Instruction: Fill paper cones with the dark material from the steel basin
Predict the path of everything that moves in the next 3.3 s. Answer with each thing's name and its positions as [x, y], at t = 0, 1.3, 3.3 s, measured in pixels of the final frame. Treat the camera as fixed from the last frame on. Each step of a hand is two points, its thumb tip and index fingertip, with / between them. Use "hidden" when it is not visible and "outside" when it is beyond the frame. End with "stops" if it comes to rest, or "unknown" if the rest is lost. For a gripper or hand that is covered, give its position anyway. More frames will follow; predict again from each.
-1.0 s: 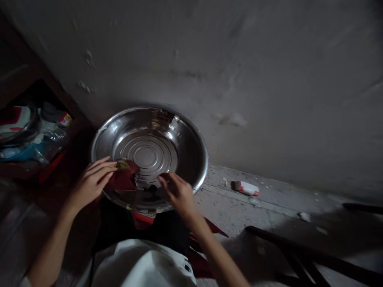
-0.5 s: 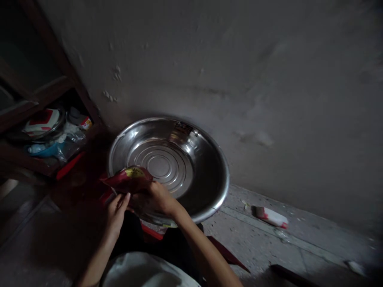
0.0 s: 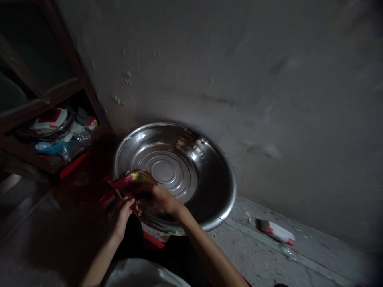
left hand: [135, 198]/[134, 203] [139, 198]/[140, 206] [166, 199]/[164, 195]

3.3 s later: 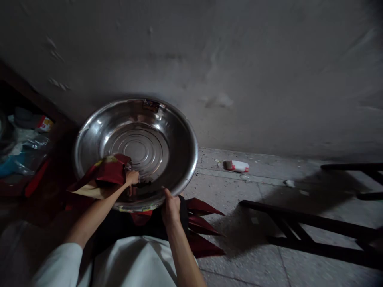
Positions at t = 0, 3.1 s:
red paper pouch with tan lining: [105, 177] [130, 154]
large steel basin: [136, 153] [145, 152]
left hand: [144, 180]/[141, 177] [157, 182]/[146, 189]
right hand: [165, 185]/[170, 180] [154, 143]/[147, 137]

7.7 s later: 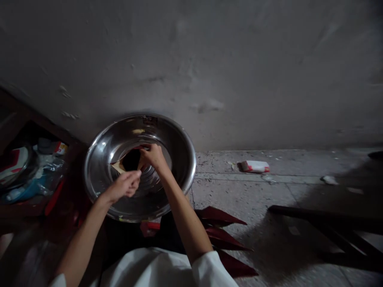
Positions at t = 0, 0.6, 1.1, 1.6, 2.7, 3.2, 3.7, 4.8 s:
red paper pouch with tan lining: [130, 160] [131, 160] [133, 159] [133, 157] [132, 160] [136, 153] [133, 148] [132, 146]
left hand: [141, 172]/[136, 182] [149, 187]/[151, 190] [148, 195]/[155, 190] [156, 190]/[149, 194] [135, 171]/[133, 183] [130, 149]/[134, 152] [133, 139]/[132, 140] [108, 123]/[131, 136]
right hand: [142, 150]/[137, 147] [143, 146]/[140, 143] [146, 145]/[143, 143] [147, 145]/[142, 142] [144, 150]/[140, 146] [139, 147]/[139, 140] [136, 146]/[137, 136] [112, 156]/[109, 140]

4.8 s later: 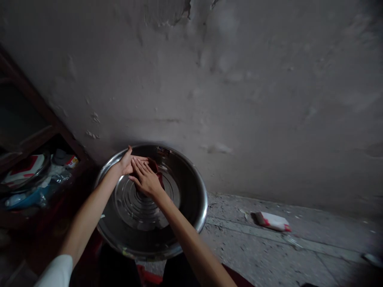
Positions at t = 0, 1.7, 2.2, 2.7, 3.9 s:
right hand: [131, 177]/[131, 161] [148, 185]/[146, 182] [147, 185]/[146, 182] [146, 187]/[147, 185] [151, 182]/[151, 178]

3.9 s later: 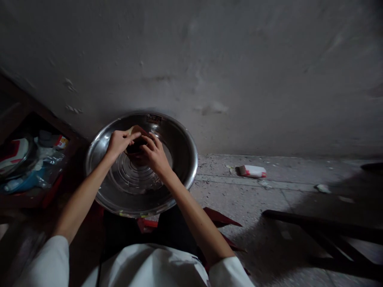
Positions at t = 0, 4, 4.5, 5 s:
red paper pouch with tan lining: [136, 143] [125, 164] [125, 165] [128, 168]
right hand: [138, 153]/[138, 149] [140, 174]/[130, 173] [141, 175]/[131, 174] [143, 179]/[133, 175]

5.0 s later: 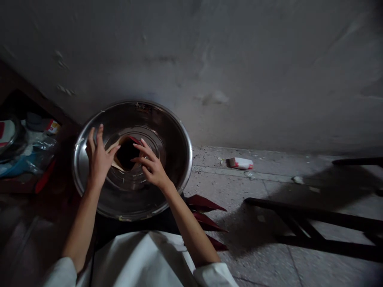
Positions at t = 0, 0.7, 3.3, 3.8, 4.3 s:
red paper pouch with tan lining: [126, 153] [133, 155] hidden hidden [126, 141]
left hand: [117, 146]/[111, 137] [117, 137]/[120, 142] unknown
right hand: [141, 165]/[131, 161] [133, 192]/[146, 188] unknown

